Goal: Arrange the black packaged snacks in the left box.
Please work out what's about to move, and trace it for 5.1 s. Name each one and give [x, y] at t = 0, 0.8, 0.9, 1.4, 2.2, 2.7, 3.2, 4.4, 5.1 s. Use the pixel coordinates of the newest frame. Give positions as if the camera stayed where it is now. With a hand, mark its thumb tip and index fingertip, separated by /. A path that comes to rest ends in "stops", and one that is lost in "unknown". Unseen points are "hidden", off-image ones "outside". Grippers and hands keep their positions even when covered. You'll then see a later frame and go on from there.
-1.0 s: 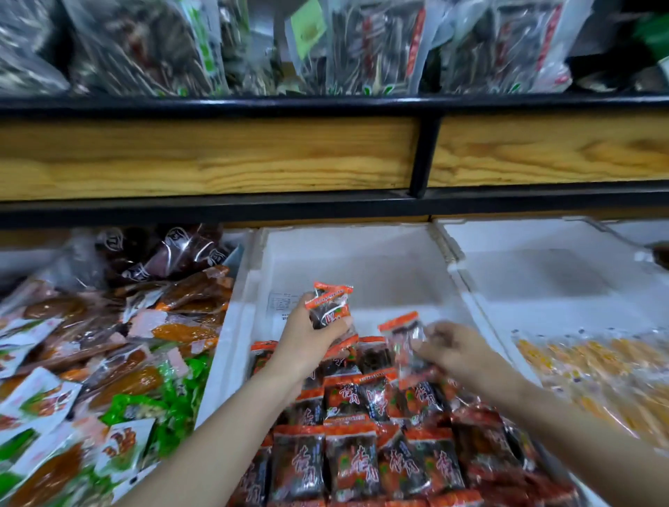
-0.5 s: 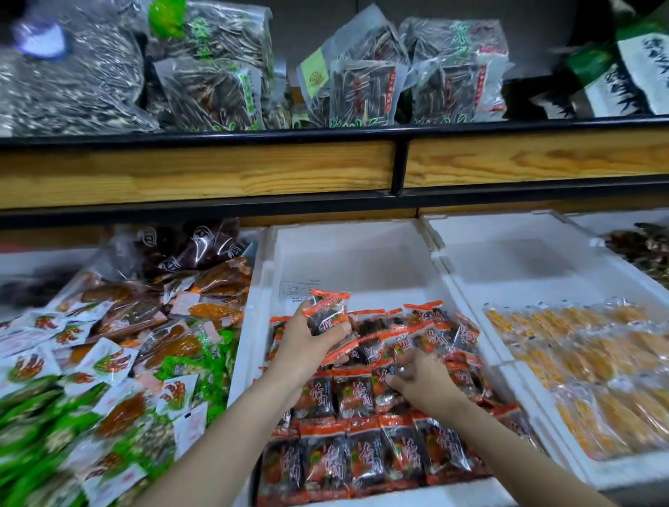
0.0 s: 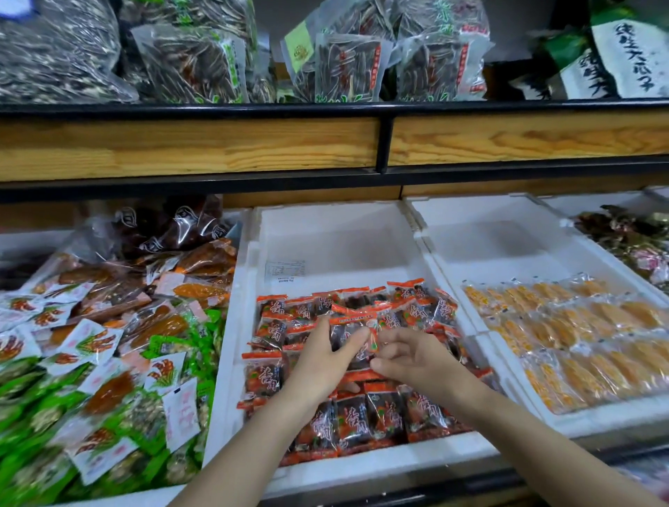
black snack packet with red edges: [351, 337] [404, 337] [403, 343] [402, 361] hidden hidden hidden hidden hidden
black snack packet with red edges: [321, 298] [326, 332] [330, 333] [334, 317] [356, 332] [444, 329] [433, 344] [446, 345] [446, 345]
left hand: [368, 322]/[340, 303] [331, 331]/[306, 311] [334, 329]/[309, 309] [336, 310]/[323, 298] [356, 324]/[347, 308] [410, 361]/[386, 322] [432, 321]/[442, 332] [453, 365]/[446, 331] [457, 364]/[444, 341]
right hand: [370, 358]/[371, 343] [417, 332]/[420, 327] [418, 346]/[417, 340] [437, 285]/[431, 284] [386, 320]/[376, 313] [445, 326]/[442, 316] [442, 361]/[443, 348] [460, 339]/[450, 315] [456, 323]/[443, 297]

